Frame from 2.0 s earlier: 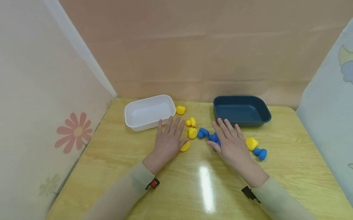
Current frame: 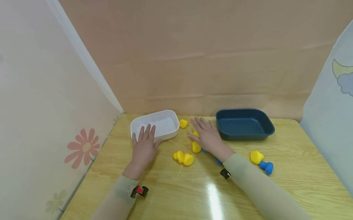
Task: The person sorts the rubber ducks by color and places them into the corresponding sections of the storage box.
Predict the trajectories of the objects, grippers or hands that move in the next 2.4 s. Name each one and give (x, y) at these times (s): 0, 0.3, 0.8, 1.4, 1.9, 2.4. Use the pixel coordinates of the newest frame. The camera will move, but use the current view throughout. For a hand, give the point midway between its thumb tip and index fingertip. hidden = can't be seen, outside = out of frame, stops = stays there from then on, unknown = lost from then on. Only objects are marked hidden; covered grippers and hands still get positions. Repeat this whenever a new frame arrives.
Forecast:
left hand: (160, 133) (153, 132) (144, 130) (133, 129) (130, 131) (130, 132)

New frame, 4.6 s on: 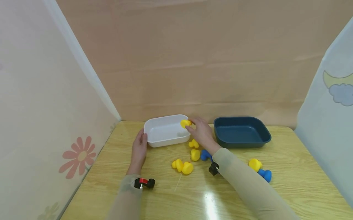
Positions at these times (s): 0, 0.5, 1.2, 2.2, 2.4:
yellow rubber duck: hidden (181, 125) (176, 128) (187, 130) hidden

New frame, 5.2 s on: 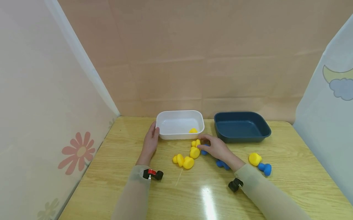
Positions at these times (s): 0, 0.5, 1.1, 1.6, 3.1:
yellow rubber duck: (196, 143) (197, 144) (199, 141) (199, 135) (196, 117)
right hand: (200, 143) (201, 143) (202, 142) (203, 136) (199, 117)

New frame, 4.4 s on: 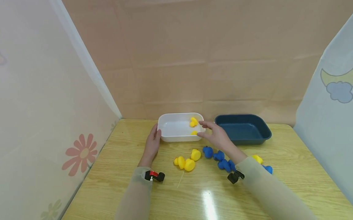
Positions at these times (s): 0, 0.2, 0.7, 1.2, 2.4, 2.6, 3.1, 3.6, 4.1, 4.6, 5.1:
yellow rubber duck: (196, 155) (196, 155) (196, 155) (196, 155) (195, 154) (196, 154) (197, 150) (198, 142) (198, 135) (198, 128) (198, 124)

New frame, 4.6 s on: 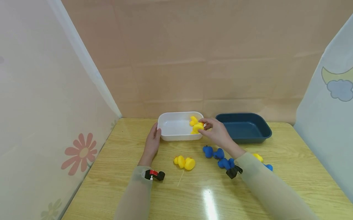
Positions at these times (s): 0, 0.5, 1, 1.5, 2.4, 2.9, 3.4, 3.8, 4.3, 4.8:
yellow rubber duck: (198, 127) (198, 123) (198, 119) (196, 126) stops
right hand: (201, 128) (201, 123) (200, 120) (200, 119) (198, 127) (196, 138) (191, 150) (191, 157) (190, 163) (190, 164)

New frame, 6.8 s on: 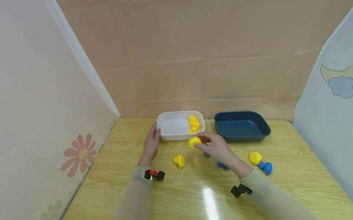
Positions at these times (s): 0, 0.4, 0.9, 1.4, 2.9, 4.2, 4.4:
yellow rubber duck: (195, 142) (193, 134) (192, 128) (192, 126) (175, 132) stops
right hand: (198, 143) (196, 134) (195, 129) (195, 126) (191, 125) (185, 142) (183, 147)

